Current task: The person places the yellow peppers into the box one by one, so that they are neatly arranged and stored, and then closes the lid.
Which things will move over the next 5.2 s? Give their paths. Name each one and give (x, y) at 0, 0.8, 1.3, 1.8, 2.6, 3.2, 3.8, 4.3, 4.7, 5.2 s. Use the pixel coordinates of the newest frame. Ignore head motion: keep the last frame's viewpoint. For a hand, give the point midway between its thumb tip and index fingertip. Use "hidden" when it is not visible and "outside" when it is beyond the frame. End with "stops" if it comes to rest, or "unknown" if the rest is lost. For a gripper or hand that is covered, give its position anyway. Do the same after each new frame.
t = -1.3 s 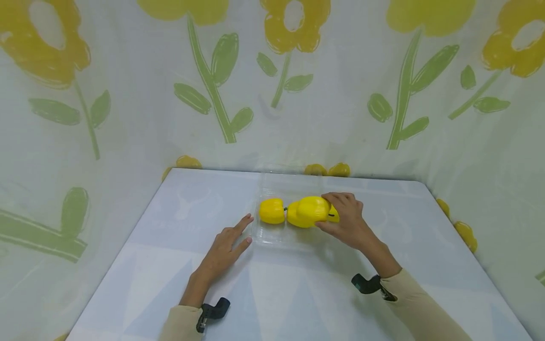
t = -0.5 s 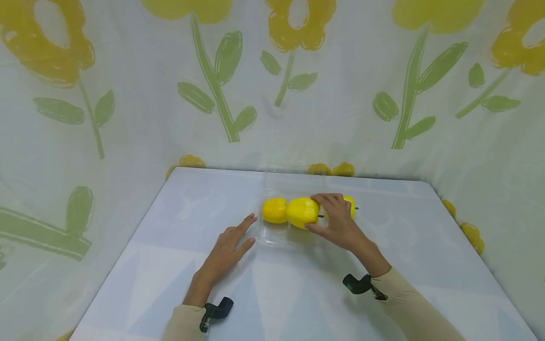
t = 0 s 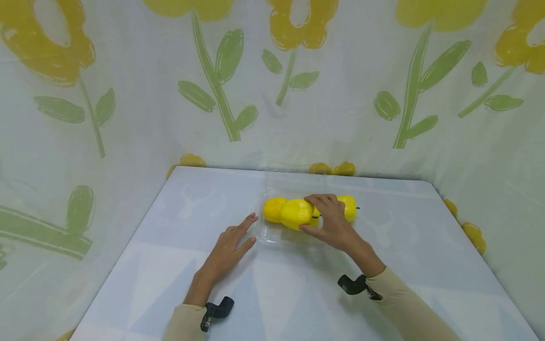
yellow bell pepper: (296, 214) (281, 217) (278, 220) (276, 223) stops
right hand: (300, 214) (285, 217) (281, 220) (280, 220) (279, 225) (301, 214) (327, 205) (341, 205) (346, 206) (346, 205)

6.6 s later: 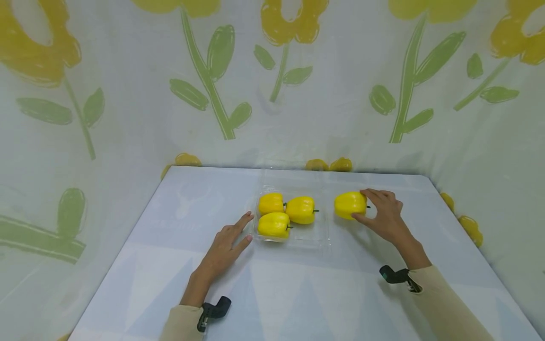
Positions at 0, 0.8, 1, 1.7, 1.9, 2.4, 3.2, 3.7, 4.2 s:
yellow bell pepper: (350, 206) (346, 205) (344, 205) (335, 210) (331, 212) (321, 216) (311, 221) (310, 224) (311, 225)
right hand: (356, 204) (353, 205) (351, 206) (340, 211) (336, 213) (327, 216) (316, 222) stops

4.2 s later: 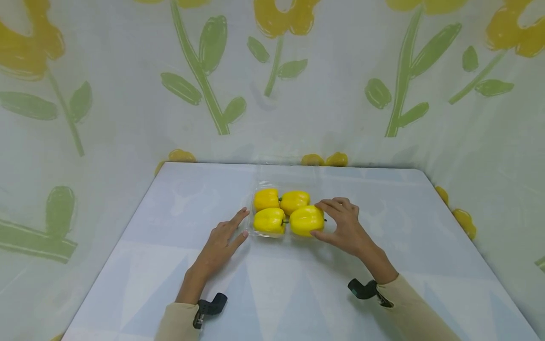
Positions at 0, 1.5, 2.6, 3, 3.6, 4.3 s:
right hand: (312, 221) (309, 221) (323, 201) (327, 195) (321, 188) (321, 183)

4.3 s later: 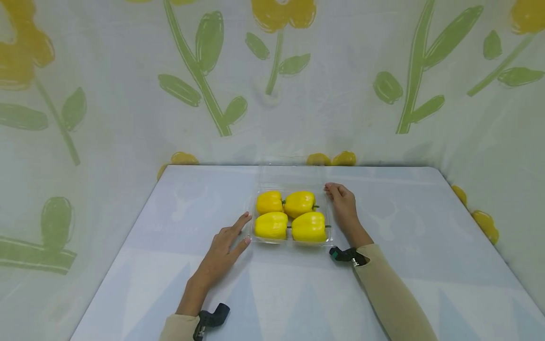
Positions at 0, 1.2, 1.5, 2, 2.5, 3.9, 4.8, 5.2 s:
right hand: (327, 185) (325, 181) (326, 181) (326, 184) (327, 188) (330, 191) (330, 195) (334, 201)

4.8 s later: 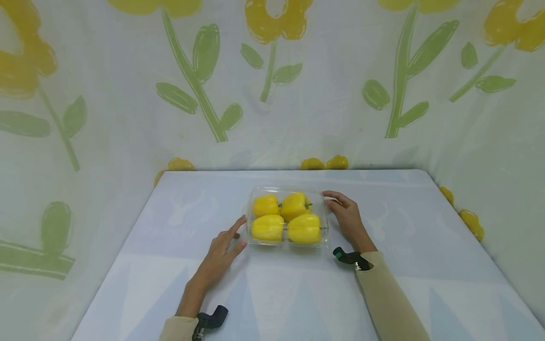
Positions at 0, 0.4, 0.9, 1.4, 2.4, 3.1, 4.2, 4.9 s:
right hand: (323, 196) (327, 202) (328, 211) (330, 221) (329, 236) (325, 246) (324, 243) (326, 232)

